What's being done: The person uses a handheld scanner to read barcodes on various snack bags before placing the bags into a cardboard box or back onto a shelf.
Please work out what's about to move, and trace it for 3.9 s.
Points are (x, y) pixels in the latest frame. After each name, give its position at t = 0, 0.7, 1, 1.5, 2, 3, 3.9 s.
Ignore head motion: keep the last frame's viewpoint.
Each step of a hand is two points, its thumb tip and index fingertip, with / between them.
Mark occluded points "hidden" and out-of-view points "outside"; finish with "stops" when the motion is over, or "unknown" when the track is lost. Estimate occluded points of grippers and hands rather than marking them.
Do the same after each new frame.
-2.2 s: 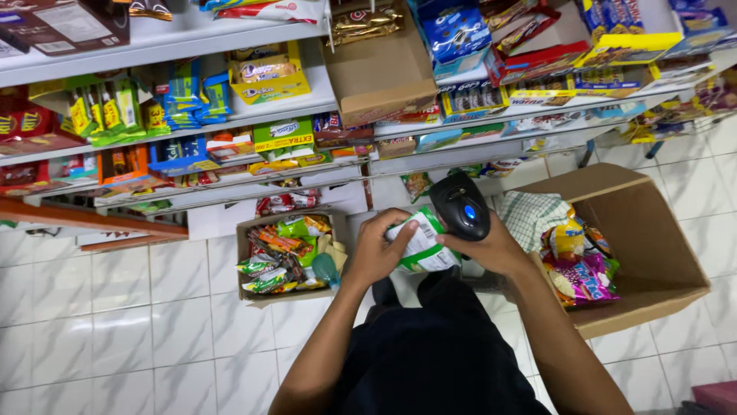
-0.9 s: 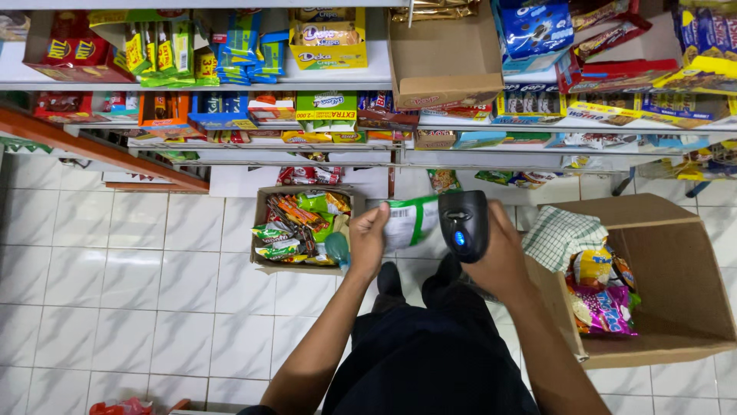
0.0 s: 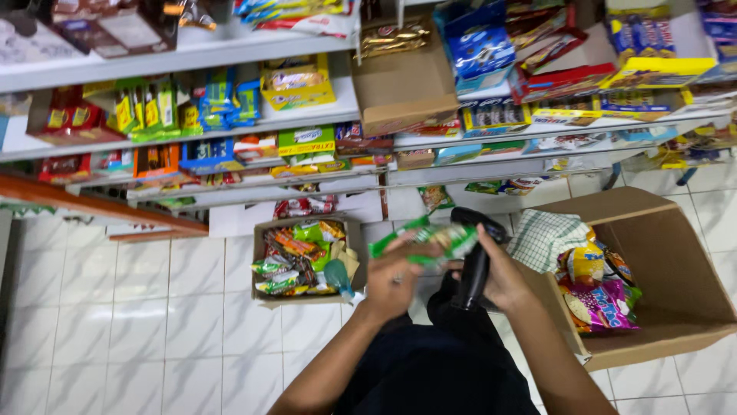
black handheld barcode scanner: (477, 244) (697, 158) outside hidden hidden outside (620, 277)
green Kacang Rasa Bawang peanut bag: (424, 242) (583, 161) outside hidden hidden hidden hidden
left hand: (419, 262)/(417, 270) (534, 203)/(547, 178) outside unknown
right hand: (478, 228)/(455, 239) (612, 190)/(653, 154) outside unknown

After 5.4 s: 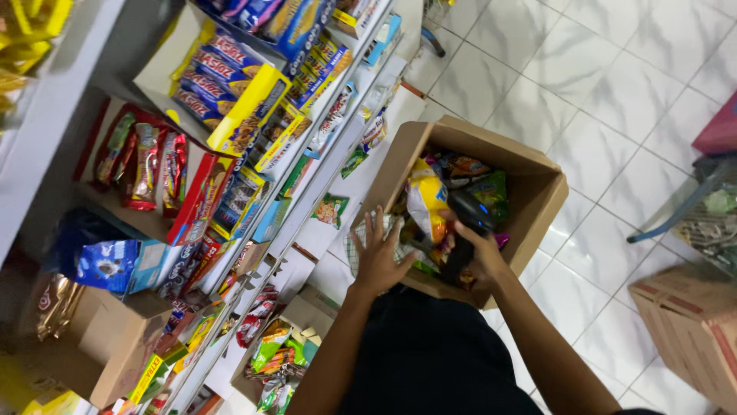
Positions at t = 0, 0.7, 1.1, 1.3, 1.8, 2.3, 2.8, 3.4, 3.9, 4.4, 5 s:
black handheld barcode scanner: (470, 217) (405, 226) (346, 255) (321, 273) (244, 364) (255, 342) (257, 360) outside outside (266, 356) (182, 364)
yellow TicTac snack bag: (427, 202) (335, 261) (304, 299) (282, 317) (216, 378) (228, 385) (218, 387) outside outside (214, 408) outside
left hand: (415, 254)/(397, 214) (331, 260)/(330, 248) (276, 303)/(293, 287) (252, 322)/(266, 302) (246, 380)/(229, 353) (235, 404)/(236, 371) (220, 409)/(231, 386) outside/(212, 413) outside outside outside/(148, 411)
right hand: (454, 227)/(442, 215) (384, 259)/(384, 238) (342, 294)/(338, 271) (317, 310)/(312, 282) (241, 387)/(237, 373) (258, 371)/(261, 355) (250, 384)/(253, 363) outside outside (259, 377)/(265, 356) (192, 394)/(180, 369)

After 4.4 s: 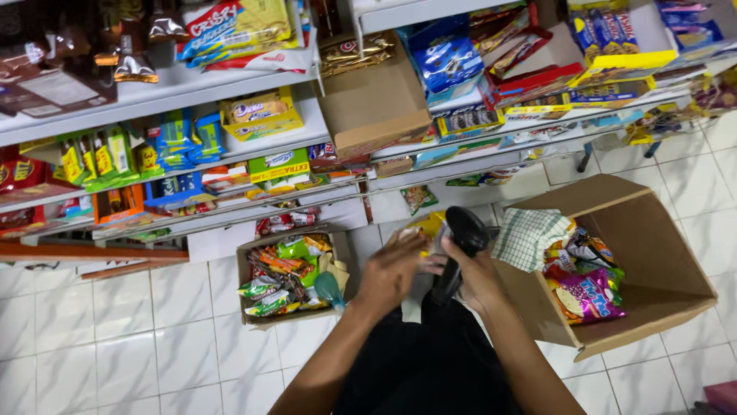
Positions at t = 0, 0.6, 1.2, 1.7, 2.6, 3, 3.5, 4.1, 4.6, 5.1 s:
black handheld barcode scanner: (464, 236) (532, 174) outside hidden hidden hidden hidden (713, 278) (550, 287) (570, 290)
yellow TicTac snack bag: (427, 233) (460, 193) hidden hidden hidden hidden hidden hidden hidden hidden
left hand: (418, 262)/(425, 256) (425, 221)/(418, 184) outside unknown
right hand: (446, 246)/(447, 237) (479, 203)/(499, 178) outside unknown

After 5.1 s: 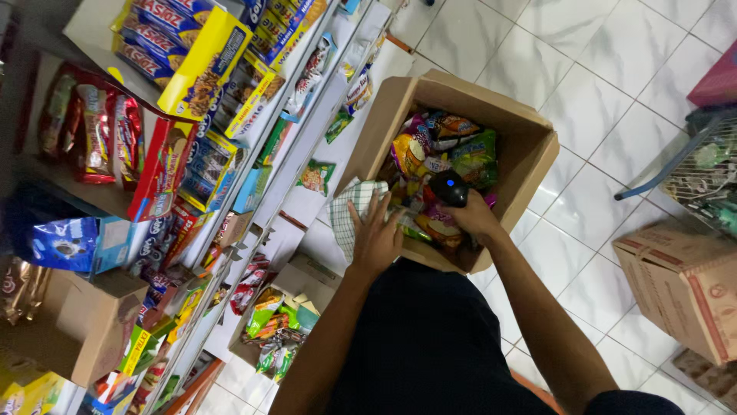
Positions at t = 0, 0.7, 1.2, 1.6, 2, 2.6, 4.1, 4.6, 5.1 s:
black handheld barcode scanner: (449, 188) (444, 168) (407, 185) (392, 195) (382, 188) (342, 202) (296, 319) (309, 264) (271, 248)
purple TicTac snack bag: (449, 216) (417, 205) (382, 207) (374, 213) (366, 201) (335, 193) (306, 260) (292, 259) (258, 262)
left hand: (402, 230)/(404, 211) (419, 228)/(400, 199) (375, 224)/(359, 203) (370, 235)/(349, 203) (343, 227)/(360, 210) (296, 247)/(287, 239) (250, 293)/(259, 293) (250, 307)/(257, 306) (233, 361)/(210, 354)
right hand: (438, 208)/(445, 204) (434, 201)/(427, 180) (384, 221)/(383, 195) (374, 224)/(372, 207) (362, 213)/(367, 199) (316, 230)/(321, 213) (307, 343)/(301, 315) (299, 285)/(304, 269) (266, 289)/(262, 255)

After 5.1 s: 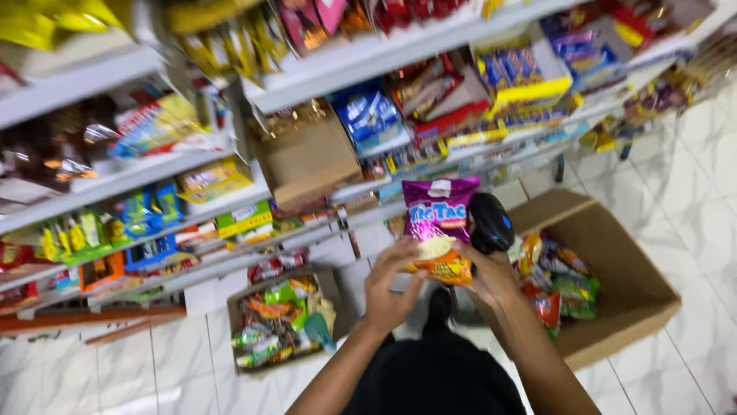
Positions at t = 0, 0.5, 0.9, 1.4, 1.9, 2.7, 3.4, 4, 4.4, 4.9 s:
black handheld barcode scanner: (489, 222) (506, 160) outside outside outside outside outside (631, 265) (538, 274) (538, 267)
purple TicTac snack bag: (439, 228) (420, 141) outside hidden hidden outside hidden hidden hidden hidden
left hand: (429, 274)/(423, 254) (396, 185)/(391, 160) (394, 23)/outside unknown
right hand: (456, 247)/(461, 224) (449, 204)/(474, 143) (544, 5)/outside outside outside outside (572, 4)/outside (608, 258)/(603, 252) (528, 267)/(523, 272) (534, 254)/(528, 255)

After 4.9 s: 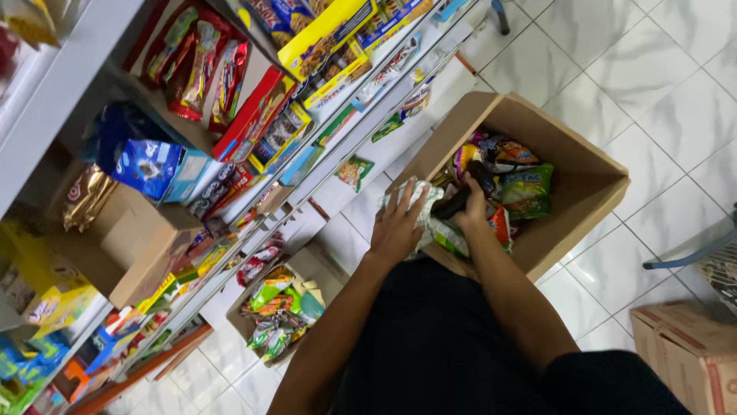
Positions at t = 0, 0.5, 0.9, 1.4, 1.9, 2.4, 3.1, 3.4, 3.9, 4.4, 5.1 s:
black handheld barcode scanner: (477, 182) (511, 192) (467, 211) (448, 198) (431, 188) (426, 190) (425, 194) (422, 201) (400, 212) (358, 268) (335, 308)
purple TicTac snack bag: (465, 159) (468, 154) (406, 180) (367, 190) (353, 190) (353, 192) (349, 197) (360, 201) (329, 229) (276, 275) (247, 292)
left hand: (421, 231)/(426, 188) (424, 209)/(416, 182) (385, 193)/(385, 177) (356, 204)/(356, 196) (373, 208)/(346, 191) (362, 208)/(361, 191) (378, 244)/(343, 195) (368, 233)/(357, 195) (350, 252)/(315, 222) (314, 295)/(292, 269) (289, 320)/(271, 294)
right hand: (467, 171)/(463, 174) (497, 198)/(480, 184) (457, 224)/(439, 211) (415, 217)/(423, 205) (398, 211)/(409, 196) (394, 210)/(405, 198) (395, 213)/(403, 197) (389, 219)/(400, 205) (374, 234)/(381, 218) (353, 293)/(355, 287) (338, 338)/(339, 325)

